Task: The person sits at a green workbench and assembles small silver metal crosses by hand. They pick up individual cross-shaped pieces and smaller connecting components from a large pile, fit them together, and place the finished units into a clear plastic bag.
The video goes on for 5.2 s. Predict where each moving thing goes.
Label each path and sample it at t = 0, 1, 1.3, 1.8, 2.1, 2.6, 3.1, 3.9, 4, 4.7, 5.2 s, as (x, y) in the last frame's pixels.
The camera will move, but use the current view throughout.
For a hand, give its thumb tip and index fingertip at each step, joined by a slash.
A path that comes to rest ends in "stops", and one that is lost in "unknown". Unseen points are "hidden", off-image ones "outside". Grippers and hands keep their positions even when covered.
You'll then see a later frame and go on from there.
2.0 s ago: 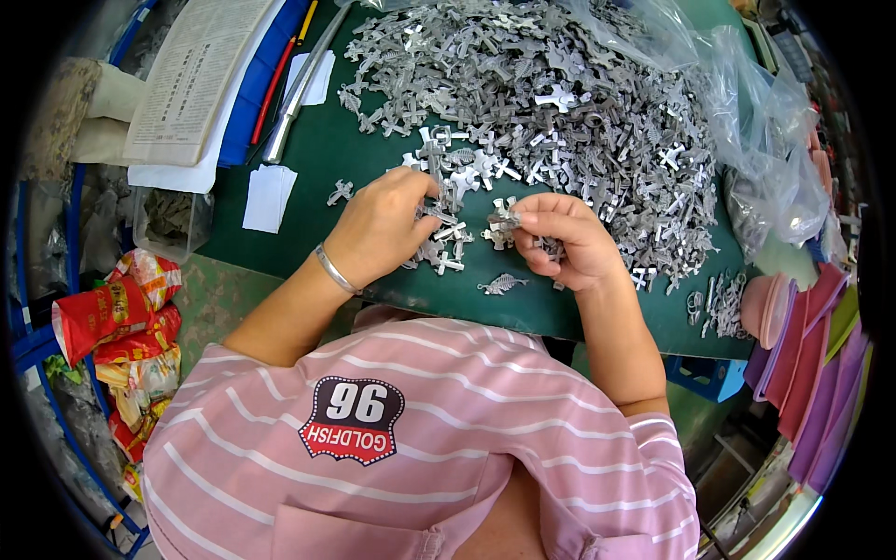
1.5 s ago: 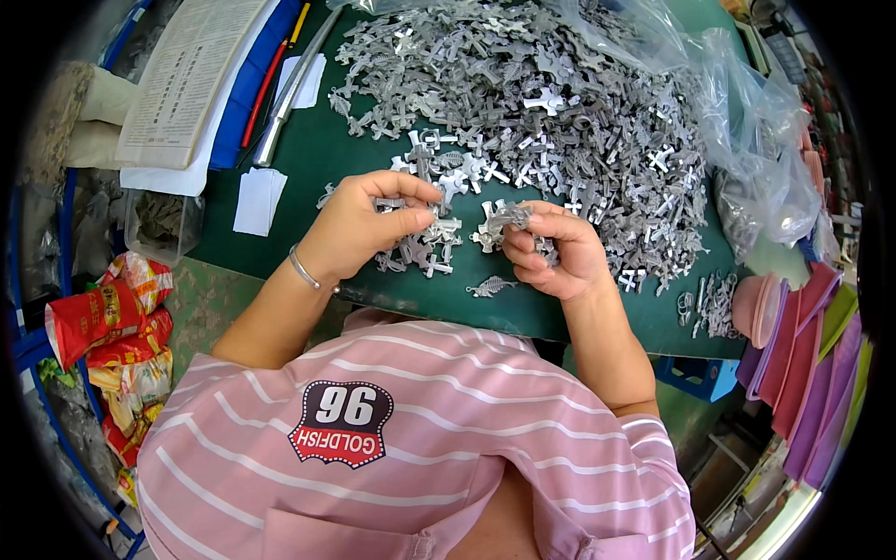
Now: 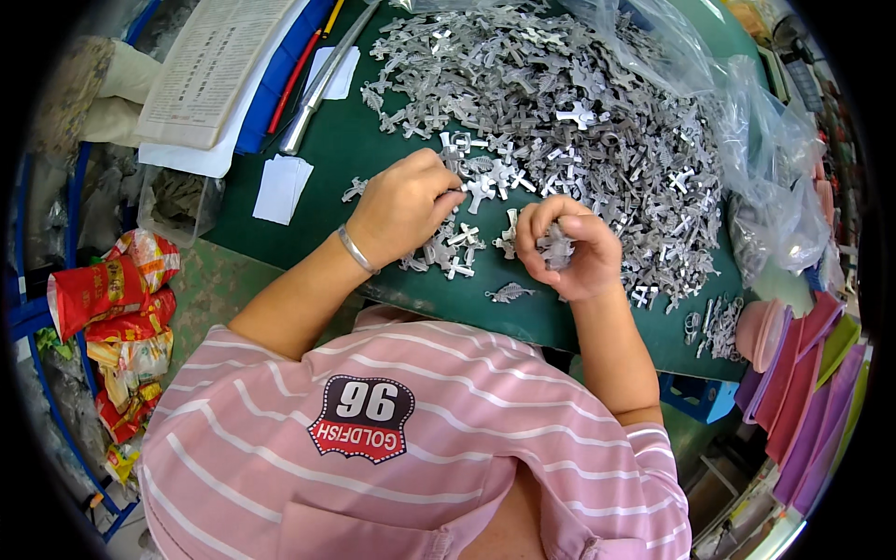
bunch of silver crosses: (554, 246) (541, 252) (557, 235) (527, 243) (710, 204) (733, 141) hidden hidden hidden hidden hidden
bunch of silver crosses: hidden (428, 217) (432, 215) (523, 239) hidden hidden hidden hidden hidden hidden hidden
left hand: (453, 199)/(456, 182) (449, 179)/(460, 188) (451, 173)/(460, 184) (537, 244)/(560, 222) (449, 177)/(457, 168) (418, 209)/(420, 200) (444, 238)/(451, 218) (447, 240)/(451, 229) (453, 238)/(451, 223) (453, 245)/(458, 228) (462, 212)/(466, 195)
right hand: (558, 219)/(545, 230) (525, 215)/(517, 219) (572, 197)/(545, 200) (544, 195)/(516, 184) (727, 197)/(723, 177) (717, 130)/(721, 118) (485, 259)/(497, 242) (566, 240)/(557, 245) (511, 262)/(513, 257) (516, 253)/(506, 258) (504, 276)/(498, 265)

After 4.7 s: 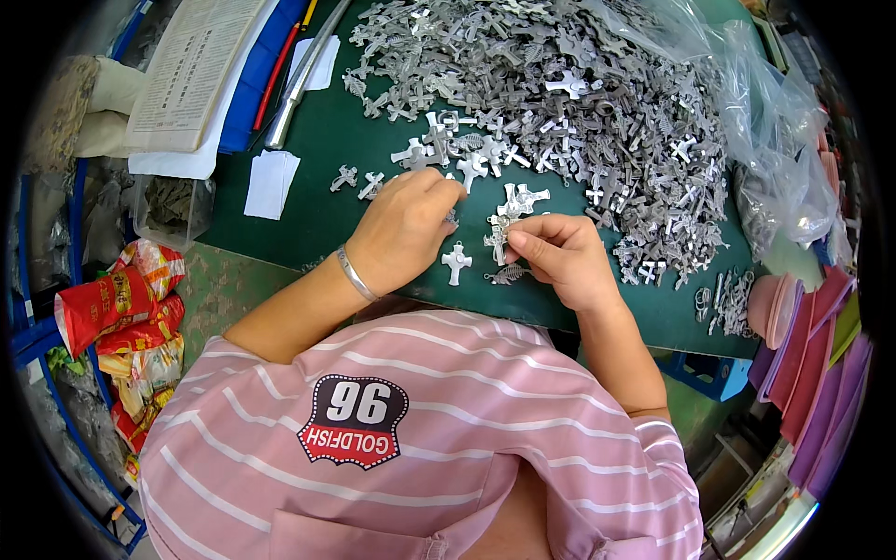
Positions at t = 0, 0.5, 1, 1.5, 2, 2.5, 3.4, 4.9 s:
bunch of silver crosses: hidden hidden hidden hidden (547, 208) (531, 211) (505, 217) (471, 207)
bunch of silver crosses: hidden hidden hidden hidden (414, 217) (404, 221) (378, 233) (325, 229)
left hand: (447, 228)/(451, 210) (453, 193)/(456, 174) (411, 171)/(421, 150) (407, 200)/(405, 190) (417, 224)/(416, 204) (411, 208)/(415, 198) (350, 180)/(377, 188) (333, 182)/(345, 182)
right hand: (513, 233)/(503, 238) (502, 257)/(494, 246) (470, 221)/(477, 216) (481, 212)/(485, 206) (558, 165)/(539, 172) (462, 187)/(468, 184) (497, 181)/(477, 193) (445, 167)/(444, 167)

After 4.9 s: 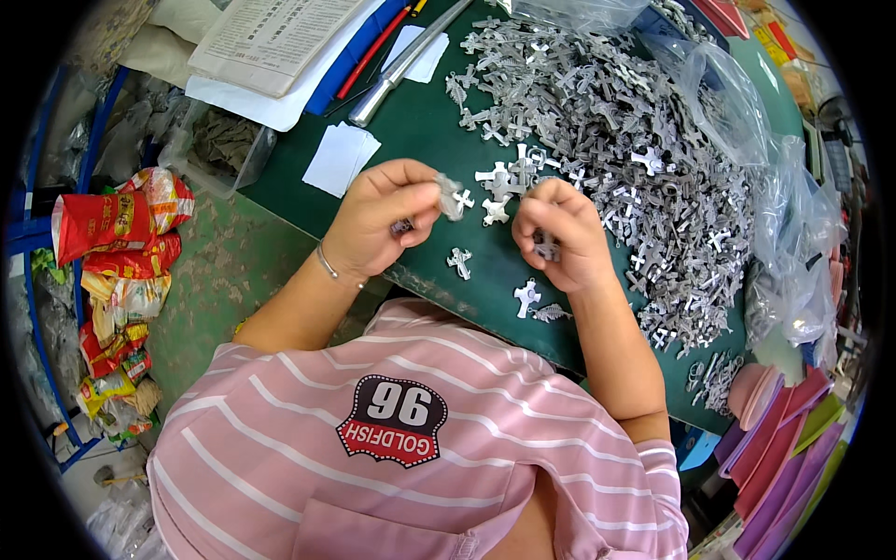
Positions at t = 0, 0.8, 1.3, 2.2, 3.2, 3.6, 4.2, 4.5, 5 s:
bunch of silver crosses: (546, 246) (567, 262) (593, 267) (574, 256) (634, 290) (627, 275) (615, 253) (609, 241) (586, 260)
bunch of silver crosses: (403, 225) (455, 261) (466, 235) (448, 119) (509, 233) (512, 209) (508, 210) (514, 219) (576, 235)
left hand: (426, 182)/(436, 186) (457, 274)/(455, 249) (503, 257)/(503, 247) (471, 126)/(467, 105) (544, 208)/(550, 206) (547, 218)/(548, 205) (541, 219)/(543, 208) (544, 208)/(551, 200) (601, 239)/(608, 223)
right hand: (534, 203)/(530, 202) (567, 237)/(562, 225) (610, 231)/(593, 232) (574, 238)/(566, 229) (647, 275)/(640, 266) (598, 170)/(610, 160) (607, 154)/(609, 159) (610, 209)/(594, 216) (621, 201)/(583, 190)

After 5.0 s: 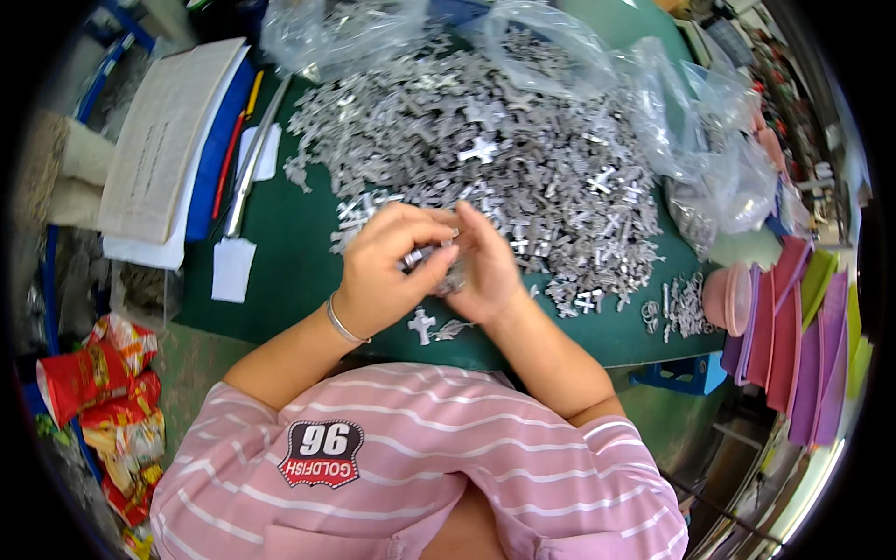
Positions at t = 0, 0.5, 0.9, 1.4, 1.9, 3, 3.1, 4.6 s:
bunch of silver crosses: (445, 273) (584, 219) hidden hidden hidden hidden hidden hidden
left hand: (449, 249)/(445, 233) (418, 246)/(415, 237) (353, 237)/(354, 231) (376, 260)/(374, 231) (428, 259)/(456, 254) (417, 259)/(442, 269) (414, 261)/(436, 270) (401, 272)/(402, 263)
right hand: (462, 204)/(421, 212) (613, 201)/(597, 184) (688, 96)/(684, 94) (486, 265)/(484, 258) (508, 270)/(504, 271) (483, 278)/(468, 266) (483, 275)/(465, 261) (431, 258)/(440, 250)

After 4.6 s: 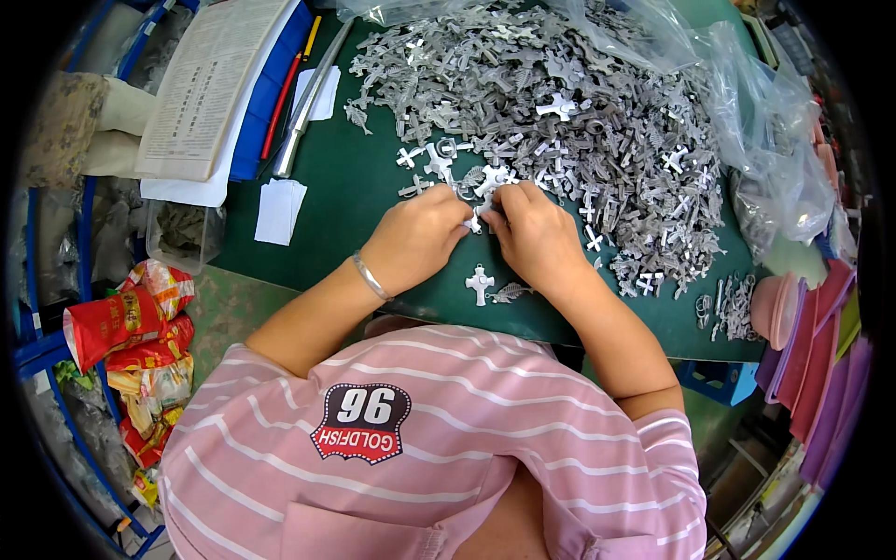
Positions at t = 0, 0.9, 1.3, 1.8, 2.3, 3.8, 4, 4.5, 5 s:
bunch of silver crosses: hidden (441, 242) (415, 221) (426, 216) (400, 208) (433, 217) (423, 217) (396, 212) (371, 227)
silver cross pendant: (479, 284) (479, 284) (479, 284) (479, 284) (479, 284) (479, 284) (484, 276) (538, 252) hidden
left hand: (462, 227)/(465, 217) (469, 218)/(477, 230) (403, 180)/(431, 198) (437, 221)/(432, 208) (431, 212)/(432, 208) (433, 221)/(430, 202) (430, 217)/(430, 206) (429, 219)/(430, 222) (366, 199)/(380, 205)
right hand: (494, 215)/(505, 207) (535, 199)/(510, 208) (529, 186)/(530, 192) (510, 195)/(508, 186) (491, 226)/(491, 216) (492, 282)/(497, 274) (498, 273)/(496, 265) (528, 237)/(513, 236) (495, 210)/(502, 212)

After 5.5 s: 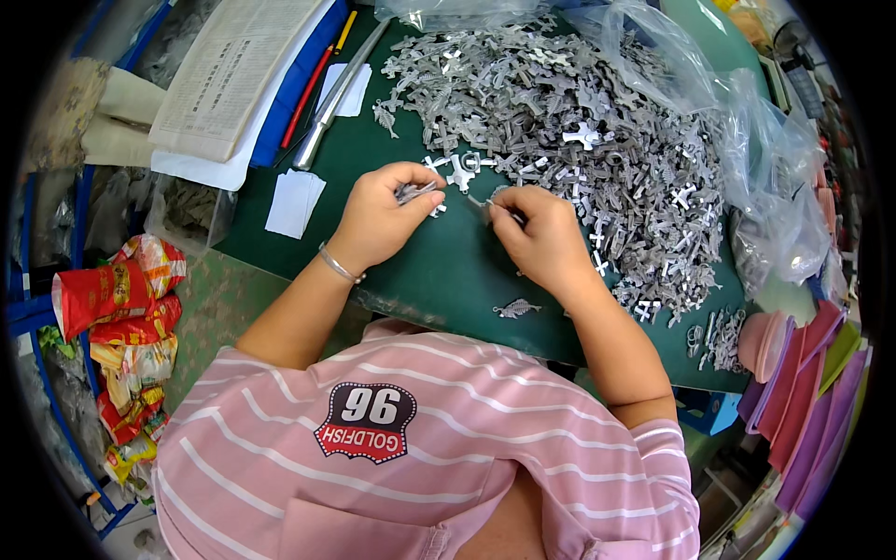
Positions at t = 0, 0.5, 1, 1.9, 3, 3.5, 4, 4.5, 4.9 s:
bunch of silver crosses: (414, 193) (449, 186) (464, 235) (489, 236) hidden hidden hidden hidden hidden
silver cross pendant: hidden hidden hidden hidden hidden hidden (523, 210) (534, 211) (538, 225)
left hand: (439, 193)/(437, 185) (465, 188)/(458, 187) (484, 197)/(495, 204) (486, 174)/(518, 189) (519, 139)/(549, 167) (498, 191)/(501, 205) (506, 178)/(510, 181) (518, 194)/(529, 208) (522, 217)/(526, 216)
right hand: (496, 212)/(502, 215) (581, 228)/(578, 222) (595, 145)/(599, 134) (575, 130)/(581, 104) (587, 226)/(583, 211) (585, 105)/(590, 91) (529, 188)/(523, 175) (529, 224)/(541, 200) (551, 234)/(553, 217)

